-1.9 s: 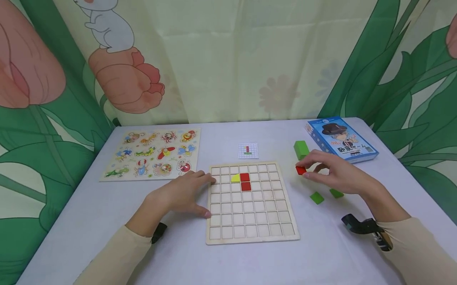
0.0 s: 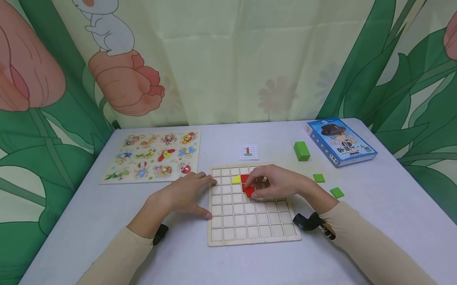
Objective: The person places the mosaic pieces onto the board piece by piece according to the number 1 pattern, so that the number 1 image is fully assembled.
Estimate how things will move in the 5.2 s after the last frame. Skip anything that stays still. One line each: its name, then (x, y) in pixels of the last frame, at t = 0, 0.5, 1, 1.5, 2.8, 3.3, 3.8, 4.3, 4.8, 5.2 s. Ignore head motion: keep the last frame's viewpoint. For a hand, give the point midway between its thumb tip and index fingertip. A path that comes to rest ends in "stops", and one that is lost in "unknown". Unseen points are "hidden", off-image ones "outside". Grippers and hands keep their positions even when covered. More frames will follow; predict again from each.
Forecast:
green square mosaic tile: (318, 199) (318, 199) (318, 199) (318, 199) (318, 199) (318, 199) (318, 199) (318, 200) (312, 189) (302, 186)
right hand: (251, 194) (251, 197) (251, 197) (254, 197) (292, 185) (306, 188) (318, 198) (321, 201) (314, 192) (305, 188)

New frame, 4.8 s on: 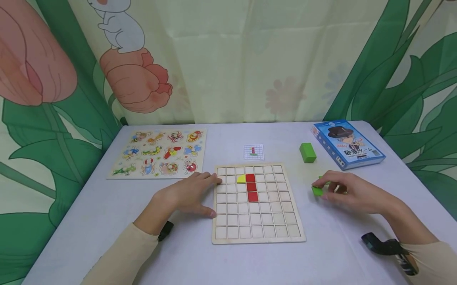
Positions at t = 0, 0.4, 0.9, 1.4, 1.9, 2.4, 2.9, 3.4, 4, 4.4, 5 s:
green square mosaic tile: (318, 191) (308, 187) (295, 186) (281, 187) (264, 190) (252, 195) (244, 201) (243, 207) stops
right hand: (321, 194) (311, 189) (297, 186) (282, 188) (265, 192) (252, 198) (244, 204) (243, 210) (246, 208) (255, 202) (273, 197)

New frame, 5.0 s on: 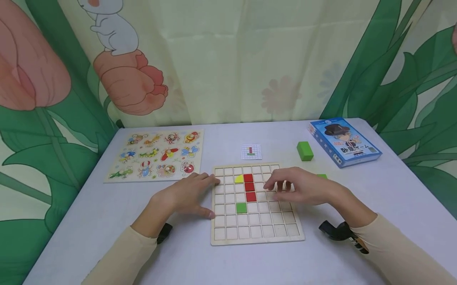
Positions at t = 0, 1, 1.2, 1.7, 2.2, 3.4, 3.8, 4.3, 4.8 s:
green square mosaic tile: (341, 192) (341, 192) (341, 192) (341, 192) (341, 192) (322, 181) (308, 178) (290, 182) (274, 190)
right hand: (271, 196) (306, 189) (311, 189) (323, 192) (335, 195) (324, 183) (310, 180) (291, 186) (274, 191)

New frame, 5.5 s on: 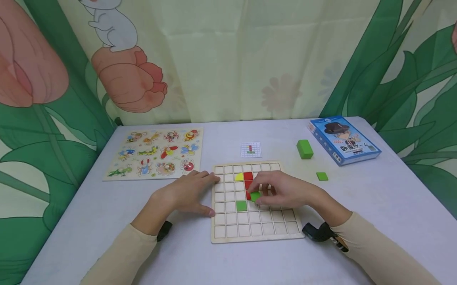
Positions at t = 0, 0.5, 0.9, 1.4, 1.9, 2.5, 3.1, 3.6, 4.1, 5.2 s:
green square mosaic tile: (255, 196) (253, 202) stops
green square mosaic tile: (322, 176) (322, 176) (322, 176) (322, 176) (322, 176) (322, 176) (322, 176) (322, 176) (322, 176) (309, 172)
right hand: (255, 201) (252, 206) (254, 204) (258, 200) (269, 191) (285, 180) (299, 173) (311, 173) (321, 177) (310, 174)

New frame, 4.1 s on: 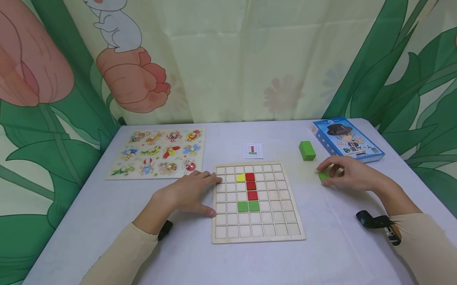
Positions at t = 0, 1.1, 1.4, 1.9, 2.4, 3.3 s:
green square mosaic tile: (324, 177) (311, 173) (301, 174) (286, 178) (274, 186) (264, 202)
right hand: (323, 178) (312, 175) (302, 175) (287, 180) (274, 190) (265, 204)

